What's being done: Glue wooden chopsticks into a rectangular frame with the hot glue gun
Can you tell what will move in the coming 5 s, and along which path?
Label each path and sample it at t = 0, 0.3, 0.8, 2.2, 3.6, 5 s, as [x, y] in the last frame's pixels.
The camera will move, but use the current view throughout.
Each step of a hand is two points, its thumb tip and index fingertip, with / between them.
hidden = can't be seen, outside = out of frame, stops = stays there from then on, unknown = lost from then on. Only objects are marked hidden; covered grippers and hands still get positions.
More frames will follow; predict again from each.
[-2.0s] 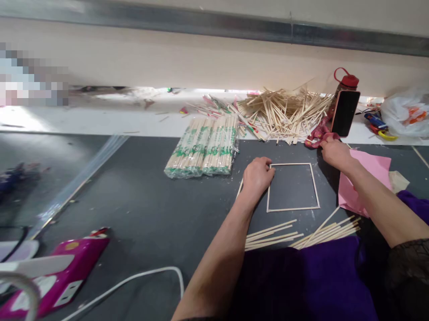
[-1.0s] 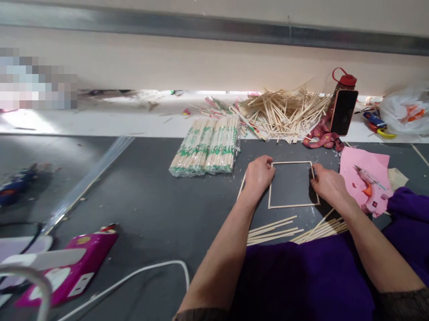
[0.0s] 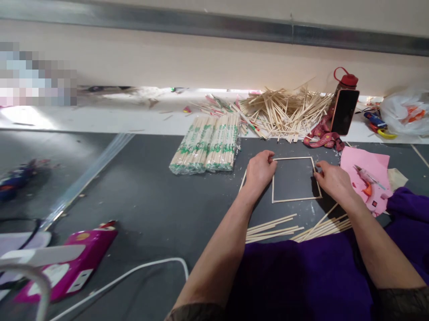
left hand: [272, 162]/[273, 155] [267, 185]/[270, 184] [270, 202]/[272, 197] [272, 202]/[274, 205] [269, 163]/[273, 160] [268, 177]/[268, 174]
right hand: [317, 173]/[317, 168] [324, 195]/[320, 193] [318, 198]/[315, 198] stops

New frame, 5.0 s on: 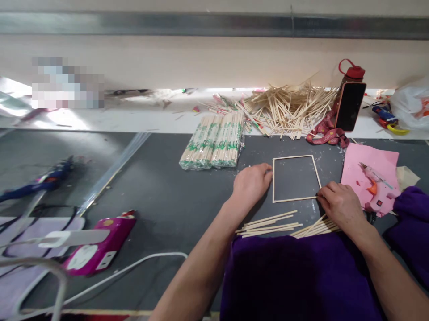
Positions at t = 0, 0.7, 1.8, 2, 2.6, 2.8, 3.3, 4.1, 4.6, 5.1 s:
left hand: [270, 174]/[270, 172] [273, 197]/[277, 201] [276, 197]/[278, 199] [276, 197]/[278, 201] [272, 194]/[272, 194] [275, 199]/[275, 195] [276, 197]/[277, 201] [277, 195]/[279, 197] [271, 198]/[276, 199] [273, 198]/[275, 201]
right hand: [320, 196]/[320, 197] [319, 194]/[321, 197] [319, 194]/[320, 196] [319, 194]/[320, 196] [329, 191]/[328, 192] [324, 195]/[321, 194] stops

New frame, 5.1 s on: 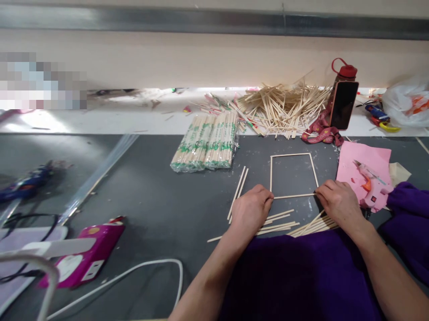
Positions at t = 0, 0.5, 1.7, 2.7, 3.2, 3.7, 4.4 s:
left hand: [269, 198]/[272, 201] [270, 198]/[272, 200] [271, 196]/[272, 193] [271, 182]/[266, 187] [266, 179]/[267, 180] [270, 179]/[269, 182] [251, 197]/[246, 207]
right hand: [318, 193]/[317, 195] [318, 193]/[316, 193] [322, 195]/[322, 194] [315, 179]/[319, 180] [319, 177]/[321, 180] [319, 177]/[322, 182] [317, 179]/[314, 176]

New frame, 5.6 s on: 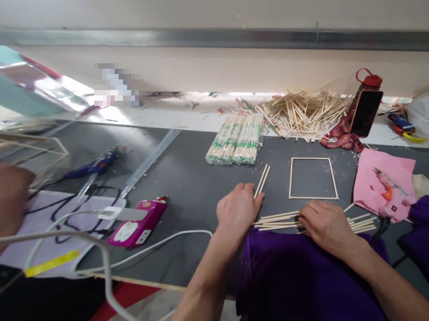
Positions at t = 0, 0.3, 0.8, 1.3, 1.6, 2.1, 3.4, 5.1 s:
pair of wooden chopsticks: [259, 188] [262, 189] [260, 193] [289, 199] [333, 195] [327, 162] [315, 165] [339, 258]
left hand: [258, 194]/[252, 194] [257, 196]/[255, 200] [255, 196]/[255, 201] [284, 208]/[282, 213] [320, 208]/[318, 213] [323, 171]/[320, 176] [311, 173]/[312, 179] [331, 257]/[328, 266]
right hand: [302, 215]/[304, 222] [306, 216]/[307, 221] [308, 215]/[309, 220] [307, 216]/[301, 205] [327, 197]/[319, 200] [324, 162]/[318, 165] [320, 152]/[313, 150] [343, 254]/[344, 263]

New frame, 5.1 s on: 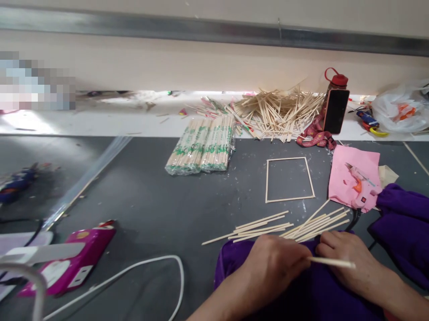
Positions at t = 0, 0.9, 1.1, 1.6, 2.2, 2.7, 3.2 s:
pair of wooden chopsticks: [315, 259] [271, 169] [267, 168] stops
left hand: [307, 260]/[305, 269] [280, 172]/[278, 174] [275, 169]/[274, 171] stops
right hand: [322, 252]/[323, 260] [320, 225]/[316, 227] [304, 183]/[304, 186] [289, 137]/[294, 137] [301, 137]/[298, 140] [293, 138]/[292, 140] [293, 138]/[292, 141]

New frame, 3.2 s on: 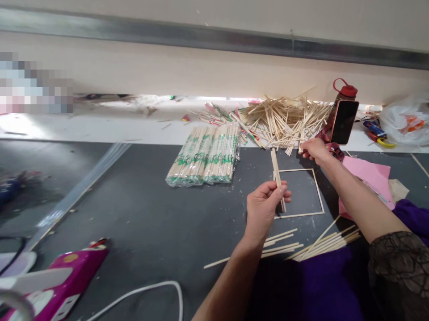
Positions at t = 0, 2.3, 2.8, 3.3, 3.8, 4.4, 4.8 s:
pair of wooden chopsticks: [278, 180] [277, 181] [278, 182] [275, 181] [246, 176] [254, 183] [258, 172]
single wooden chopstick: hidden hidden hidden [256, 131] [301, 96] [308, 138] [261, 177]
single wooden chopstick: hidden hidden hidden [257, 132] [303, 96] [309, 139] [296, 167]
left hand: [286, 186]/[286, 185] [284, 185]/[283, 187] [285, 186]/[284, 187] [281, 185]/[281, 186] [254, 175]/[254, 177] [253, 185]/[253, 180] [266, 179]/[271, 178]
right hand: [301, 148]/[300, 151] [316, 82]/[316, 87] [278, 121]/[277, 124] [262, 129]/[262, 132] [280, 108]/[273, 110] [296, 140]/[292, 138] [280, 178]/[274, 176]

